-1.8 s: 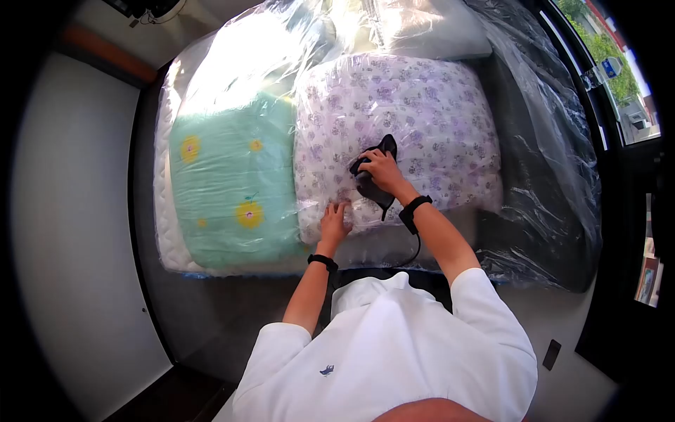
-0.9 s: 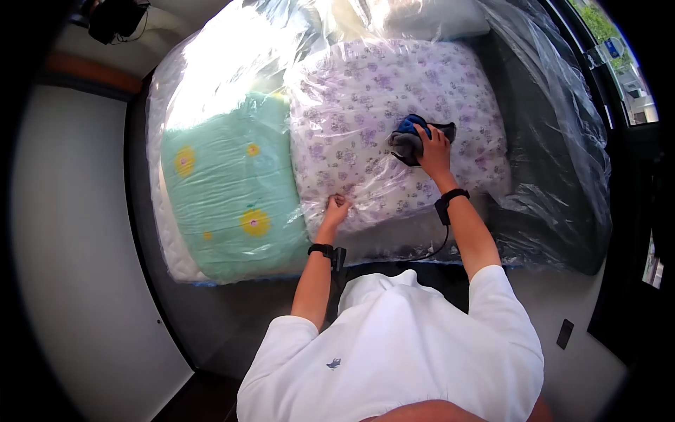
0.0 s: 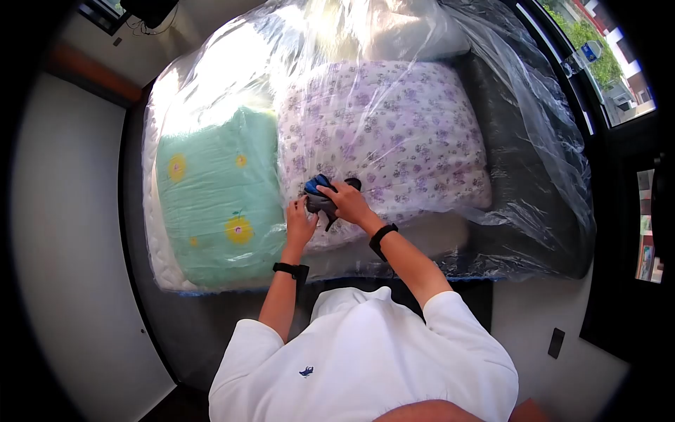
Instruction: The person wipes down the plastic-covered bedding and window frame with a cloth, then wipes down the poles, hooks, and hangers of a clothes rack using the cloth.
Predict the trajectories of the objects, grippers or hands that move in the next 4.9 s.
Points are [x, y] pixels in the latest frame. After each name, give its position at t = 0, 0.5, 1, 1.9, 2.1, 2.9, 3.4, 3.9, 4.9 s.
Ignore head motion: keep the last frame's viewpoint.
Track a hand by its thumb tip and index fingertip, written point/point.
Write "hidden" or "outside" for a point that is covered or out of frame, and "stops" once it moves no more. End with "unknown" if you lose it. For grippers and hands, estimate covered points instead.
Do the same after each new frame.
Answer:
gray and blue cleaning cloth: [324, 197] [319, 227] [379, 180] [450, 215] [488, 245] [556, 312] [603, 315] [597, 281] [597, 204]
left hand: [316, 209]/[307, 189] [306, 242]/[299, 222] [301, 230]/[288, 210] [324, 217]/[316, 185] [341, 211]/[331, 179] [555, 313]/[563, 304] [603, 310]/[613, 306] [590, 289]/[604, 266] [597, 187]/[608, 175]
right hand: [339, 197]/[322, 177] [326, 234]/[316, 216] [403, 174]/[395, 156] [460, 230]/[468, 213] [492, 259]/[505, 244] [550, 318]/[561, 313] [605, 322]/[615, 320] [607, 271]/[614, 266] [605, 204]/[613, 193]

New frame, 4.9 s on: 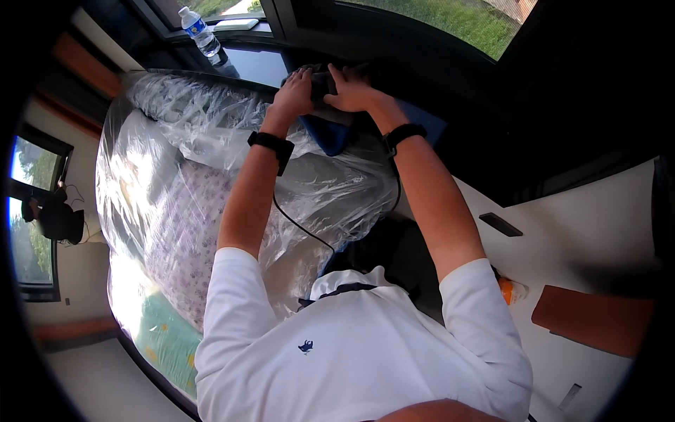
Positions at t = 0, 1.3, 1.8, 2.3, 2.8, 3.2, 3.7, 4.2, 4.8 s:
gray and blue cleaning cloth: [325, 103] [428, 134] [480, 197] [526, 119] [518, 106] [514, 111] [520, 117] [516, 118] [505, 125]
left hand: [305, 94]/[305, 64] [462, 125]/[452, 100] [469, 171]/[480, 148] [510, 125]/[511, 110] [495, 120]/[507, 101] [489, 121]/[507, 108] [495, 124]/[506, 112] [492, 131]/[502, 117] [494, 147]/[500, 134]
right hand: [319, 97]/[330, 64] [474, 194]/[485, 171] [487, 228]/[495, 229] [528, 127]/[534, 115] [511, 108]/[515, 101] [509, 116]/[519, 109] [509, 120]/[524, 115] [508, 120]/[529, 120] [506, 134]/[517, 130]

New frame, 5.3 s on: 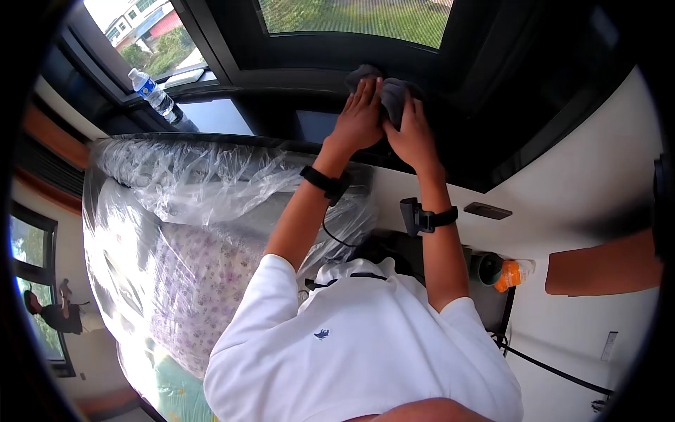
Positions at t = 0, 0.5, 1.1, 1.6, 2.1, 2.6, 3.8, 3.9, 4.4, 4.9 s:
gray and blue cleaning cloth: [386, 93] [282, 95] [336, 94] [377, 105] [422, 150] [515, 291] [551, 393] [559, 387] [583, 389] [569, 388]
left hand: [382, 114]/[378, 77] [279, 91]/[246, 69] [311, 83]/[284, 66] [376, 101]/[346, 77] [391, 107]/[398, 102] [481, 310]/[482, 302] [579, 362]/[578, 367] [588, 358]/[587, 362] [599, 384]/[592, 390] [576, 387]/[567, 392]
right hand: [385, 117]/[407, 85] [298, 138]/[302, 100] [341, 138]/[363, 109] [378, 153]/[402, 125] [426, 194]/[430, 176] [520, 338]/[520, 328] [542, 408]/[538, 404] [551, 404]/[545, 401] [574, 393]/[569, 387] [564, 392]/[564, 394]

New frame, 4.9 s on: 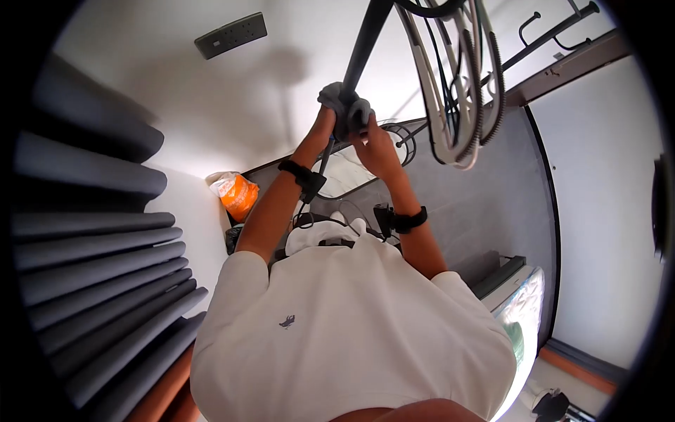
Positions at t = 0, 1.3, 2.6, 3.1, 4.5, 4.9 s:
gray and blue cleaning cloth: [346, 109] [410, 184] [390, 175] [462, 141] [399, 164] [417, 156]
left hand: [338, 84]/[354, 97] [431, 173]/[432, 181] [376, 172]/[380, 171] [434, 132]/[451, 143] [380, 174]/[395, 184] [374, 196]/[381, 190]
right hand: [359, 128]/[362, 119] [406, 196]/[425, 191] [408, 152]/[412, 154] [472, 121]/[502, 129] [414, 142]/[436, 132] [401, 148]/[411, 144]

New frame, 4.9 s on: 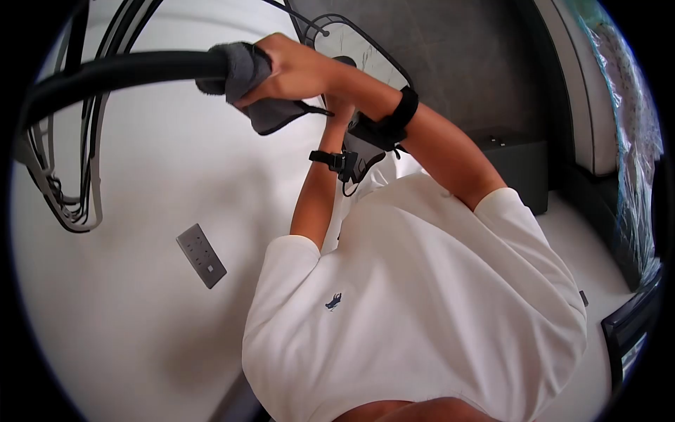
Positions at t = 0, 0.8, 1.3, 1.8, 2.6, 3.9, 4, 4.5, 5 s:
gray and blue cleaning cloth: [251, 84] [347, 88] [371, 88] [383, 88] [400, 97] [499, 167] [504, 165] [463, 174] [522, 183]
left hand: [360, 88]/[354, 78] [352, 105]/[347, 96] [364, 115]/[360, 108] [376, 112]/[372, 107] [393, 109]/[384, 92] [496, 172]/[500, 168] [503, 165]/[510, 162] [457, 169]/[462, 175] [499, 146]/[502, 147]
right hand: [239, 117]/[237, 96] [339, 93]/[340, 85] [352, 93]/[356, 84] [368, 93]/[369, 84] [386, 110]/[384, 94] [504, 173]/[510, 172] [505, 168]/[512, 168] [456, 187]/[456, 189] [531, 209]/[528, 206]

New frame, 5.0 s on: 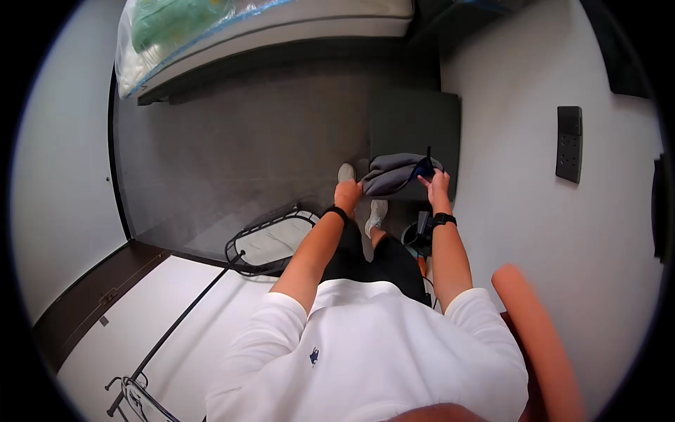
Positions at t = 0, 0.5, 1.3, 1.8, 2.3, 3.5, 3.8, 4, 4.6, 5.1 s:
gray and blue cleaning cloth: [397, 174] [357, 107] outside outside outside outside outside outside outside outside
left hand: [350, 197]/[353, 191] [307, 130]/[308, 121] outside outside unknown
right hand: [430, 167]/[428, 167] [393, 89]/[388, 88] outside unknown

